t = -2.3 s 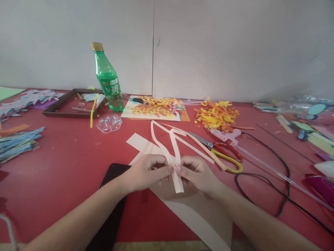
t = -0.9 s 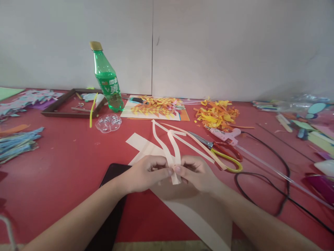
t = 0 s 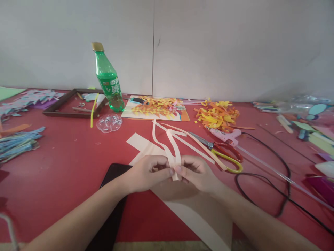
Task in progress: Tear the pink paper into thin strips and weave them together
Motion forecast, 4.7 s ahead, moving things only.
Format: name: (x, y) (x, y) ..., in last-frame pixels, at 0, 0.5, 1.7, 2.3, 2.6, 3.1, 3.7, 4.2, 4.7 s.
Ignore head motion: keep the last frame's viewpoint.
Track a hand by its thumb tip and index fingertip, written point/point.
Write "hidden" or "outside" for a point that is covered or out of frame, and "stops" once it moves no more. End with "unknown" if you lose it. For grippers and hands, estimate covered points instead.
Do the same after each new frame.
thin pink paper strip: (161, 145) (159, 146) (162, 141) (140, 137) (164, 136) (181, 142) stops
thin pink paper strip: (173, 141) (177, 139) (173, 139) (164, 149) (169, 142) (179, 144) stops
wide pink paper strip: (154, 151) (154, 151) (154, 151) (154, 151) (154, 151) (154, 151) (163, 161) (172, 152) (177, 138)
left hand: (174, 170)/(167, 178) (172, 165)/(168, 173) (173, 167)/(172, 164) (146, 134)/(143, 133) (141, 132)/(140, 133) (152, 141)/(147, 126) (158, 152)/(158, 140) (153, 153)/(164, 148) (154, 149)/(159, 146)
right hand: (175, 168)/(179, 177) (178, 162)/(182, 172) (167, 183)/(178, 182) (181, 152)/(179, 153) (199, 144)/(195, 145) (200, 147)/(198, 149) (171, 166)/(167, 160) (188, 153)/(180, 149) (203, 143)/(202, 139)

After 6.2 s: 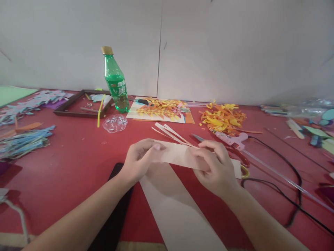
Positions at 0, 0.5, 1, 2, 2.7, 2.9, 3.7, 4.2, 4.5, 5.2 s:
wide pink paper strip: (187, 156) (191, 159) (211, 169) (200, 157) (222, 157) (226, 154) (230, 151) (229, 150) (233, 150) (240, 151)
left hand: (159, 147)/(164, 151) (163, 155)/(163, 151) (168, 164)/(172, 160) (168, 156)/(169, 157) (177, 163)/(174, 155) (178, 162)/(172, 148) (176, 160)/(168, 159) (177, 159)/(171, 158) (176, 165)/(172, 163) (173, 160)/(162, 155)
right hand: (200, 159)/(195, 156) (183, 163)/(185, 152) (177, 171)/(173, 162) (187, 165)/(185, 159) (179, 161)/(178, 165) (181, 158)/(181, 165) (182, 157)/(181, 162) (184, 156)/(184, 164) (180, 158)/(180, 168) (183, 155)/(185, 165)

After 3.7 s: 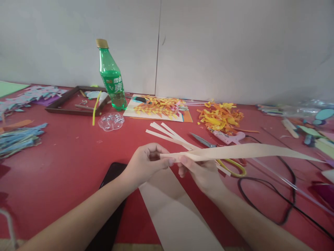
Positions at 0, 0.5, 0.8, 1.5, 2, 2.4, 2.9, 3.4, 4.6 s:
wide pink paper strip: (230, 151) (228, 150) (233, 150) (239, 151) (239, 152) (241, 148) (224, 139) (204, 143) (195, 142)
left hand: (174, 160)/(166, 158) (175, 159)/(169, 158) (174, 165)/(170, 163) (171, 160)/(159, 155) (168, 154)/(155, 151) (176, 166)/(172, 156) (176, 164)/(172, 164) (175, 163)/(171, 164) (175, 164)/(167, 173)
right hand: (181, 157)/(179, 161) (182, 156)/(182, 163) (178, 158)/(178, 168) (182, 154)/(183, 165) (188, 149)/(188, 156) (179, 158)/(180, 169) (177, 163)/(174, 167) (180, 159)/(180, 163) (183, 155)/(183, 160)

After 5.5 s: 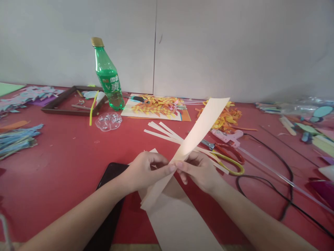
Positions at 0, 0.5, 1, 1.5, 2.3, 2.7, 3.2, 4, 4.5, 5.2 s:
wide pink paper strip: (184, 151) (177, 160) (171, 167) (167, 173) (161, 181) (158, 186) (151, 193) (153, 196) (172, 190) (197, 190)
large pink paper sheet: (171, 206) (171, 206) (171, 206) (171, 206) (171, 206) (171, 206) (171, 206) (171, 206) (171, 206) (180, 203)
left hand: (174, 169)/(168, 176) (171, 167)/(161, 177) (172, 168)/(160, 176) (173, 168)/(161, 176) (175, 170)/(158, 176) (172, 172)/(160, 178) (173, 166)/(160, 177) (172, 169)/(165, 179) (175, 169)/(181, 163) (171, 165)/(171, 163)
right hand: (177, 162)/(176, 165) (180, 155)/(181, 161) (176, 162)/(177, 167) (183, 154)/(189, 162) (180, 154)/(183, 164) (183, 154)/(189, 163) (180, 157)/(185, 164) (191, 145)/(194, 152) (182, 149)/(181, 153) (184, 151)/(188, 157)

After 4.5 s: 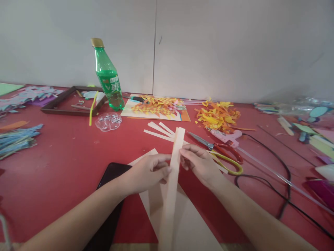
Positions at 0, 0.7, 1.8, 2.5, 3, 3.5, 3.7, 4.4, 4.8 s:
wide pink paper strip: (172, 190) (197, 189) (197, 191) (190, 205) (190, 206) (190, 207) (190, 208) (189, 200) (187, 191)
large pink paper sheet: (176, 207) (180, 202) (180, 196) stops
left hand: (175, 169)/(181, 163) (171, 165)/(171, 163) (168, 162)/(162, 158) (170, 156)/(167, 160) (173, 167)/(169, 171) (173, 167)/(168, 172) (172, 172)/(170, 176) (163, 151)/(158, 155) (168, 153)/(162, 157)
right hand: (182, 148)/(181, 153) (184, 151)/(188, 157) (180, 157)/(184, 162) (172, 163)/(178, 167) (174, 161)/(176, 164) (173, 165)/(176, 167) (175, 170)/(176, 171) (177, 171)/(178, 170) (179, 168)/(180, 168)

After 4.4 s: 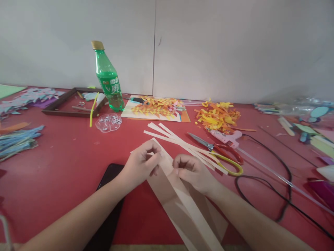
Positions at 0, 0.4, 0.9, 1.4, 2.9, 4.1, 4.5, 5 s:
wide pink paper strip: (188, 201) (186, 192) (181, 184) (174, 174) (144, 138) (191, 189) (188, 205) (187, 210)
left hand: (162, 152)/(158, 156) (168, 154)/(161, 158) (168, 156)/(161, 166) (177, 175)/(167, 180) (158, 142)/(155, 154) (156, 140)/(152, 145) (175, 166)/(168, 166) (175, 173)/(171, 174)
right hand: (176, 172)/(178, 171) (178, 169)/(179, 169) (178, 170)/(179, 169) (177, 170)/(179, 170) (177, 167)/(179, 168) (180, 178)/(181, 183) (176, 159)/(174, 162) (175, 168)/(176, 171)

